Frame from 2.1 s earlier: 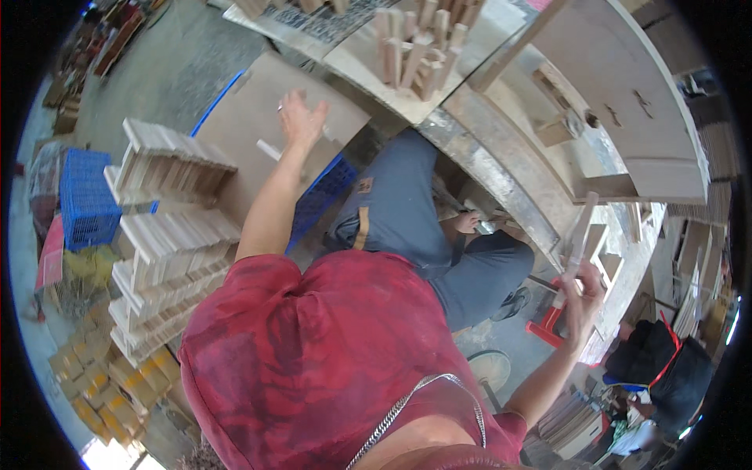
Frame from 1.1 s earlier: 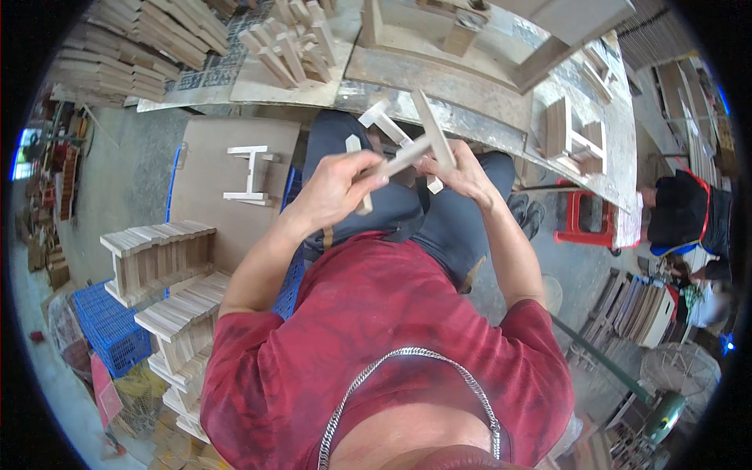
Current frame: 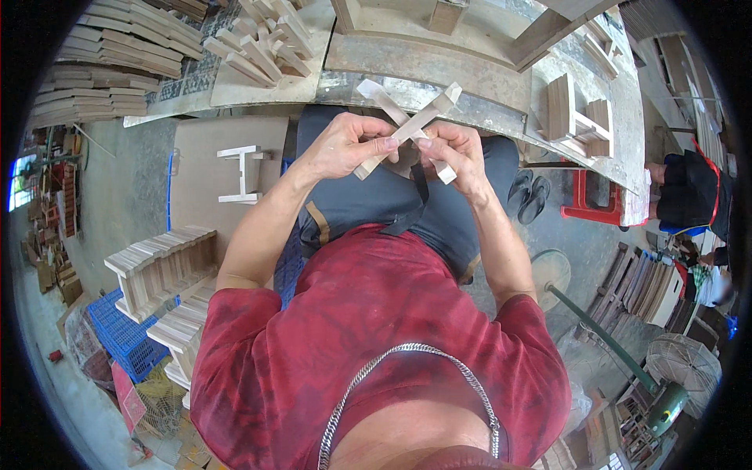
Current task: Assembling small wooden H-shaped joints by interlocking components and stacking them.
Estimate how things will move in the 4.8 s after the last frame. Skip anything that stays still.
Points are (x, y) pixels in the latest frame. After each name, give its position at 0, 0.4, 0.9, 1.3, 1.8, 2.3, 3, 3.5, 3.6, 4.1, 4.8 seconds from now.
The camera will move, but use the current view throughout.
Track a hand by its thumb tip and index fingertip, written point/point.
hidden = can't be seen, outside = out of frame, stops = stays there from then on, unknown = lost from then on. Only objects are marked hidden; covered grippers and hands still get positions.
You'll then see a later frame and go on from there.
H-shaped wooden piece: (405, 127) (415, 113) (443, 48) (464, 4) (462, 3) (428, 34) outside (276, 11) (280, 9) outside (425, 80)
H-shaped wooden piece: (410, 128) (418, 115) (441, 49) (454, 1) (451, 1) (413, 32) outside (270, 15) (272, 14) outside (417, 81)
left hand: (397, 141)/(396, 151) (407, 124)/(408, 138) (414, 67)/(401, 65) (444, 6)/(427, 5) (442, 5)/(423, 3) (392, 29)/(379, 28) (298, 61)/(251, 59) (290, 71)/(256, 64) (291, 71)/(257, 64) (295, 74)/(258, 65) (240, 53)/(239, 48)
right hand: (422, 142)/(417, 144) (431, 131)/(427, 136) (447, 87)/(447, 78) (476, 23)/(491, 31) (474, 22)/(491, 28) (477, 92)/(468, 56) outside outside outside outside (451, 91)/(449, 83)

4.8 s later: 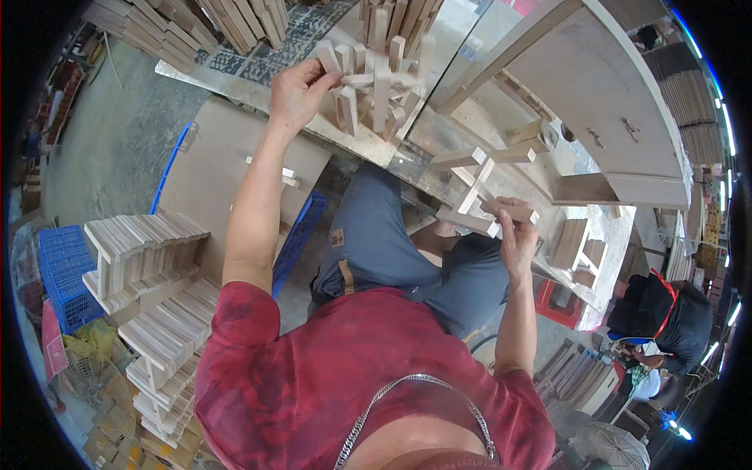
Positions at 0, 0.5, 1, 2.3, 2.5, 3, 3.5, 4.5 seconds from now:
H-shaped wooden piece: (484, 190) (480, 190) (480, 186) (486, 183) (486, 177) (498, 191) (500, 197) (492, 190)
H-shaped wooden piece: (477, 188) (474, 187) (477, 183) (479, 180) (480, 173) (498, 185) (496, 191) (489, 190)
four-legged wooden cross stand: (378, 101) (373, 103) (372, 100) (371, 103) (367, 101) (363, 96) (366, 103) (377, 107)
left hand: (337, 77)/(336, 69) (334, 106)/(332, 80) (384, 137)/(326, 85) (365, 129)/(340, 107) (366, 125)/(339, 103) (360, 127)/(335, 96) (371, 131)/(341, 100) (351, 114)/(346, 106)
right hand: (501, 211)/(501, 202) (497, 211)/(497, 202) (500, 208)/(500, 198) (504, 205)/(504, 195) (506, 200)/(505, 191) (509, 212)/(510, 207) (519, 237)/(527, 228) (422, 95)/(430, 87)

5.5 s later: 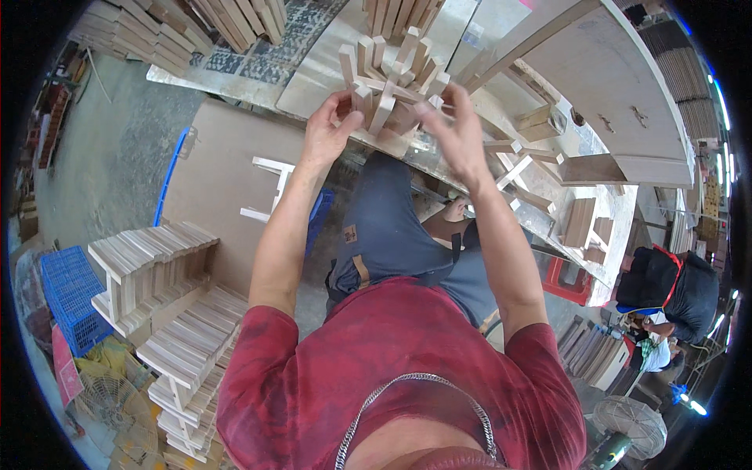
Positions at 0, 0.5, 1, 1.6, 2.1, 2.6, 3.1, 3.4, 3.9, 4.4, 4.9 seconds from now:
four-legged wooden cross stand: (394, 87) (428, 45) (476, 70) (471, 61) (495, 121) (487, 106) (374, 88) (362, 144) stops
four-legged wooden cross stand: (390, 94) (394, 85) (375, 84) (378, 85) (381, 85) (349, 77) (216, 138) (264, 145) (330, 160) (426, 23) (386, 52)
four-legged wooden cross stand: (388, 101) (393, 95) (376, 93) (378, 94) (380, 94) (350, 87) (220, 148) (265, 152) (327, 169) (264, 165) (264, 167)
left hand: (366, 118)/(353, 94) (374, 114)/(361, 92) (377, 116)/(354, 116) (388, 121)/(360, 113) (388, 123)/(363, 114) (344, 112)/(332, 104) (232, 171)/(213, 162) (274, 191)/(245, 167) (305, 218)/(305, 179) (234, 198)/(248, 179) (237, 197)/(251, 179)
right hand: (416, 106)/(442, 90) (501, 42)/(496, 29) (513, 85)/(525, 72) (518, 73)/(527, 62) (535, 153)/(546, 139) (544, 140)/(550, 121) (390, 93)/(404, 84) (343, 156)/(361, 92) (389, 153)/(380, 132) (533, 21)/(498, 4) (435, 45)/(433, 42)

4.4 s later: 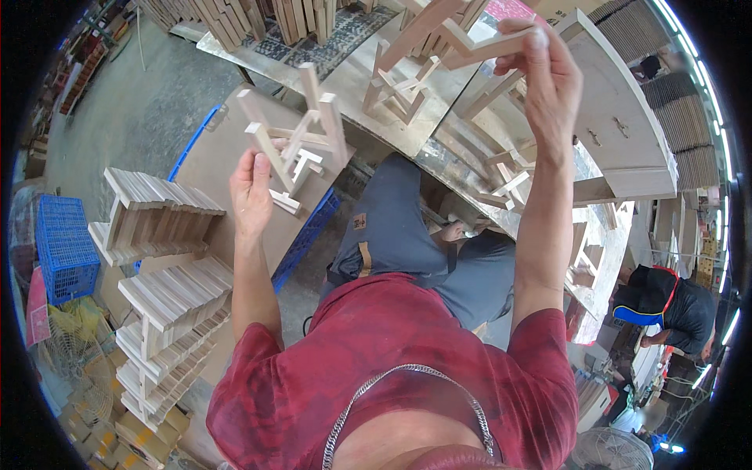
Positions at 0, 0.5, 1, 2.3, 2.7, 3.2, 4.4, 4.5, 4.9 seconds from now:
four-legged wooden cross stand: (452, 33) (416, 62) (410, 70) (402, 83) (407, 79) (407, 79) (395, 83) stops
four-legged wooden cross stand: (296, 134) (296, 135) (293, 138) (294, 130) (374, 94) (417, 53) (407, 68) stops
left hand: (263, 155)/(278, 144) (267, 154)/(281, 145) (263, 155)/(277, 145) (258, 157)/(271, 142) (347, 135)/(347, 113) (386, 109)/(367, 92) (391, 123)/(382, 102) (391, 125)/(381, 106) (390, 127)/(379, 100)
right hand: (526, 36)/(504, 25) (456, 61)/(455, 60) (447, 66)/(443, 69) (401, 116)/(423, 115) (426, 116)/(437, 90) (450, 49)/(453, 48) (444, 63)/(442, 59) stops

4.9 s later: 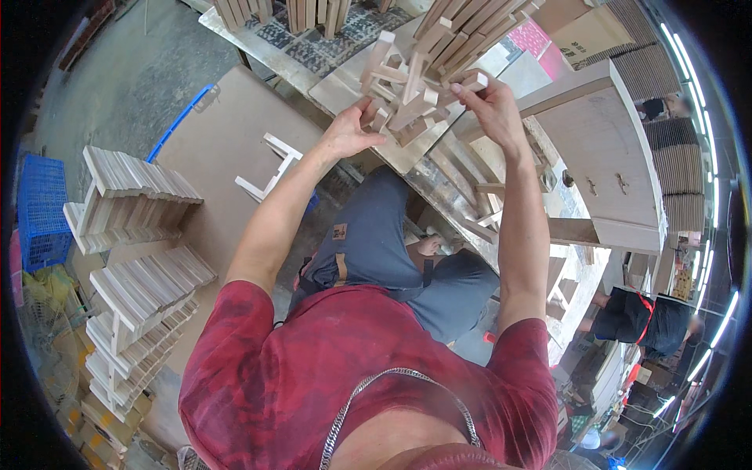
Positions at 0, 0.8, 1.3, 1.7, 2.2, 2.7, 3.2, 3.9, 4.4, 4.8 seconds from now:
four-legged wooden cross stand: (402, 110) (399, 119) (406, 117) (414, 115) (437, 120) (436, 113) (431, 116) (432, 120) (430, 115) (420, 111)
four-legged wooden cross stand: (401, 102) (400, 111) (408, 109) (414, 109) (436, 114) (436, 107) (429, 110) (430, 113) (427, 108) (418, 104)
four-legged wooden cross stand: (416, 80) (412, 93) (413, 100) (410, 101) (415, 101) (412, 97) (400, 97) (399, 97) (392, 94) (390, 93)
left hand: (385, 137)/(378, 107) (391, 148)/(371, 101) (406, 142)/(379, 108) (405, 139)/(380, 109) (396, 136)/(384, 102) (415, 128)/(399, 105) (381, 130)/(386, 116) (401, 143)/(375, 113) (377, 97)/(372, 77) (381, 103)/(366, 77)
right hand: (454, 86)/(455, 83) (439, 95)/(447, 92) (442, 100)/(451, 116) (425, 119)/(441, 112) (401, 133)/(438, 117) (409, 123)/(433, 114) (406, 123)/(425, 113) (406, 129)/(426, 123) (411, 134)/(436, 114) (391, 143)/(422, 129)

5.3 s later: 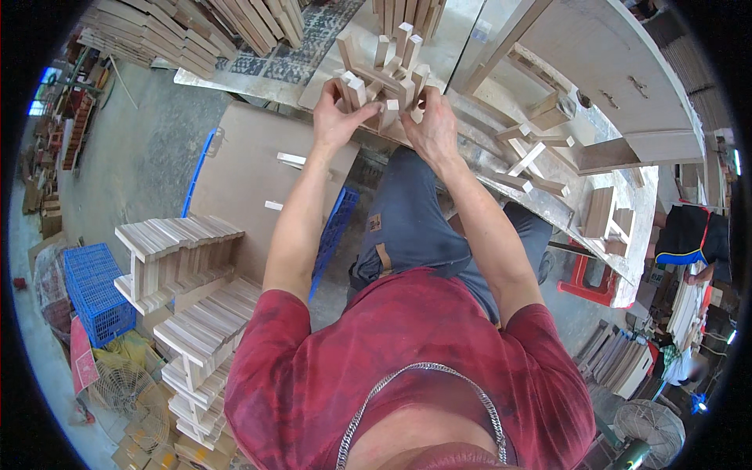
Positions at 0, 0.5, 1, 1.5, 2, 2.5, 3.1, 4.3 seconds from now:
four-legged wooden cross stand: (384, 89) (383, 89) (384, 88) (383, 84) (382, 84) (380, 83) (388, 82) (395, 75)
four-legged wooden cross stand: (383, 83) (381, 83) (382, 82) (382, 78) (381, 78) (379, 78) (386, 77) (399, 63)
four-legged wooden cross stand: (381, 78) (380, 77) (381, 76) (380, 74) (378, 73) (375, 74) (384, 72) (273, 81)
left hand: (376, 103)/(346, 83) (375, 114)/(351, 91) (375, 115)/(351, 94) (400, 115)/(365, 105) (395, 110)/(361, 96) (399, 107)/(366, 100) (379, 118)/(369, 104) (273, 116)/(264, 109)
right hand: (404, 113)/(422, 96) (410, 106)/(425, 90) (415, 105)/(429, 90) (420, 99)/(430, 99) (418, 101)/(431, 98) (390, 94)/(397, 66) (376, 104)/(382, 90) (405, 90)/(410, 75)

